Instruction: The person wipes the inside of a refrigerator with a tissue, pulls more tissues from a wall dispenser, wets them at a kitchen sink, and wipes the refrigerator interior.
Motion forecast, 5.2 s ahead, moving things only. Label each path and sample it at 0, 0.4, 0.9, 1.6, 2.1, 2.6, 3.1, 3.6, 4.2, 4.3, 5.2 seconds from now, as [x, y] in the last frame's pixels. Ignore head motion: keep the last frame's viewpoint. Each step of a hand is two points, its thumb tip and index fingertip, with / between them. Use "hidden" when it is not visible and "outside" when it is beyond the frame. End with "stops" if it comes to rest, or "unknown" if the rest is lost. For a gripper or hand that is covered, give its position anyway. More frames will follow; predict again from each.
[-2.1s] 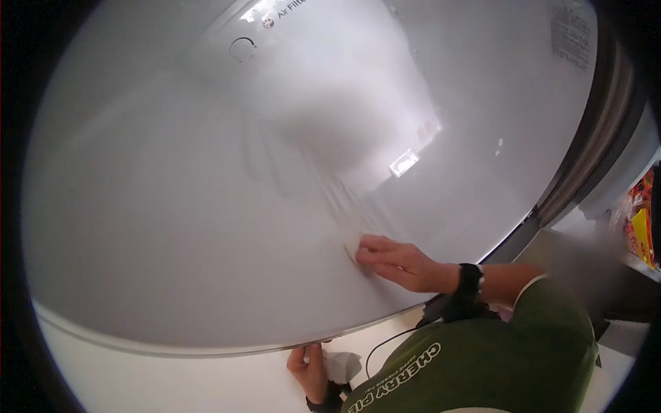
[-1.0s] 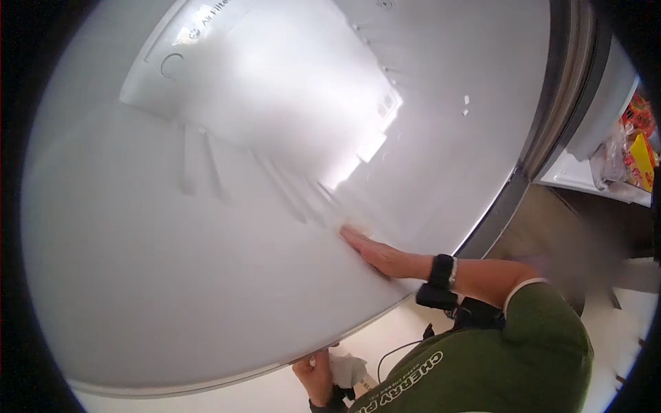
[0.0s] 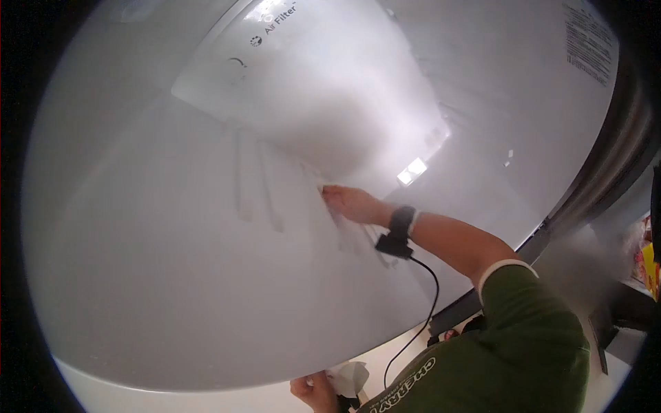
crumpled off-white tissue: [321, 191] [372, 260] [327, 178] [351, 206] [392, 271] [381, 236] [357, 195] [388, 256] [364, 206] [361, 197] [422, 307]
white tissue sheet: [348, 378] [348, 369] [348, 380] [350, 382] [351, 369] hidden hidden hidden hidden hidden [379, 355]
left hand: [312, 363]/[316, 358] [299, 362]/[303, 352] [314, 375]/[312, 370] [312, 374]/[313, 366] [304, 372]/[278, 358] [337, 354]/[295, 346] [339, 340]/[296, 333] [341, 342]/[296, 332] [347, 328]/[300, 320] [347, 326]/[300, 319] [347, 356]/[296, 344]
right hand: [333, 205]/[327, 200] [385, 285]/[374, 267] [335, 199]/[331, 191] [358, 218]/[350, 210] [400, 288]/[389, 274] [389, 257]/[381, 242] [365, 205]/[353, 200] [405, 263]/[391, 255] [367, 216]/[362, 209] [360, 206]/[357, 200] [424, 321]/[422, 318]

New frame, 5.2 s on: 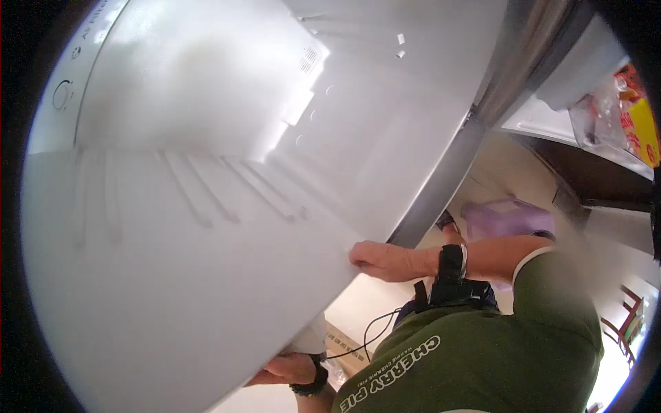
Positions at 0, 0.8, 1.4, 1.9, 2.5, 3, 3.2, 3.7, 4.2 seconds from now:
crumpled off-white tissue: [350, 252] [228, 267] [242, 206] [236, 178] [242, 162] [248, 166] [228, 148] [268, 190] [197, 184]
left hand: [262, 360]/[214, 358] [259, 358]/[208, 356] [255, 359]/[208, 363] [261, 355]/[216, 369] [263, 349]/[223, 358] [267, 346]/[231, 350] [269, 343]/[235, 346] [275, 342]/[245, 341] [289, 352]/[264, 344]
right hand: [360, 268]/[356, 264] [261, 282]/[254, 275] [253, 227]/[250, 220] [246, 187]/[242, 182] [250, 171]/[239, 168] [249, 172]/[245, 168] [231, 153]/[228, 151] [271, 200]/[272, 197] [201, 182]/[201, 180]

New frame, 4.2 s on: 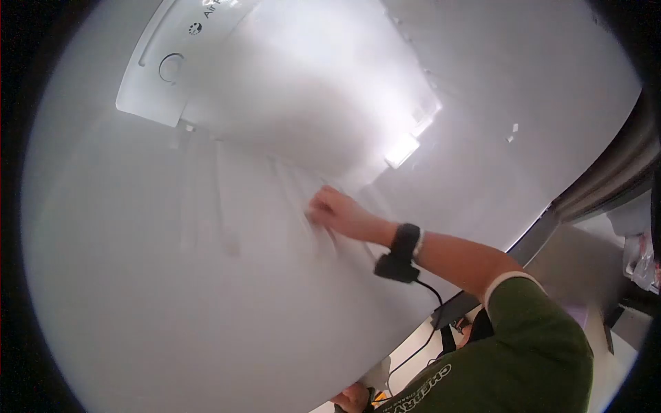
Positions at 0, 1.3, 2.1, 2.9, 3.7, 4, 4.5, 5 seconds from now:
crumpled off-white tissue: [309, 212] [255, 149] [240, 160] [207, 236] [217, 225] [216, 265] [186, 130] [171, 259]
left hand: [347, 376]/[326, 364] [354, 365]/[345, 353] [361, 366]/[327, 358] [362, 365]/[326, 355] [369, 358]/[342, 344] [362, 369]/[317, 352] [362, 360]/[330, 341] [359, 360]/[321, 344]
right hand: [314, 212]/[313, 208] [258, 148]/[259, 145] [239, 164]/[246, 162] [218, 238]/[219, 233] [225, 231]/[226, 228] [226, 263]/[224, 257] [190, 129]/[189, 126] [178, 252]/[166, 240]

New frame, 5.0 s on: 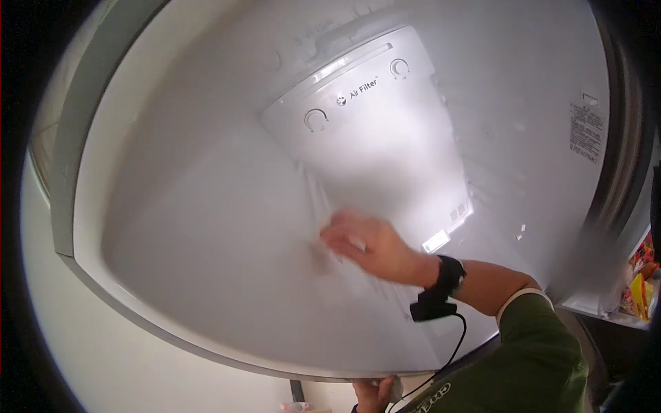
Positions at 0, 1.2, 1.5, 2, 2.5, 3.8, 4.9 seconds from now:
crumpled off-white tissue: [322, 237] [219, 174] [389, 362] [355, 302] [476, 320] [549, 321] [560, 312]
white tissue sheet: [396, 389] [398, 390] [398, 389] [397, 395] outside [517, 371] [553, 374]
left hand: [386, 374]/[357, 357] [389, 376]/[355, 355] [386, 376]/[357, 356] [388, 375]/[358, 354] [432, 401]/[442, 384] [533, 324]/[538, 311] [551, 316]/[559, 311]
right hand: [331, 235]/[327, 225] [253, 212]/[229, 191] [392, 376]/[380, 369] [365, 327]/[356, 314] [482, 325]/[478, 310] [563, 320]/[554, 314] [555, 377]/[570, 348]

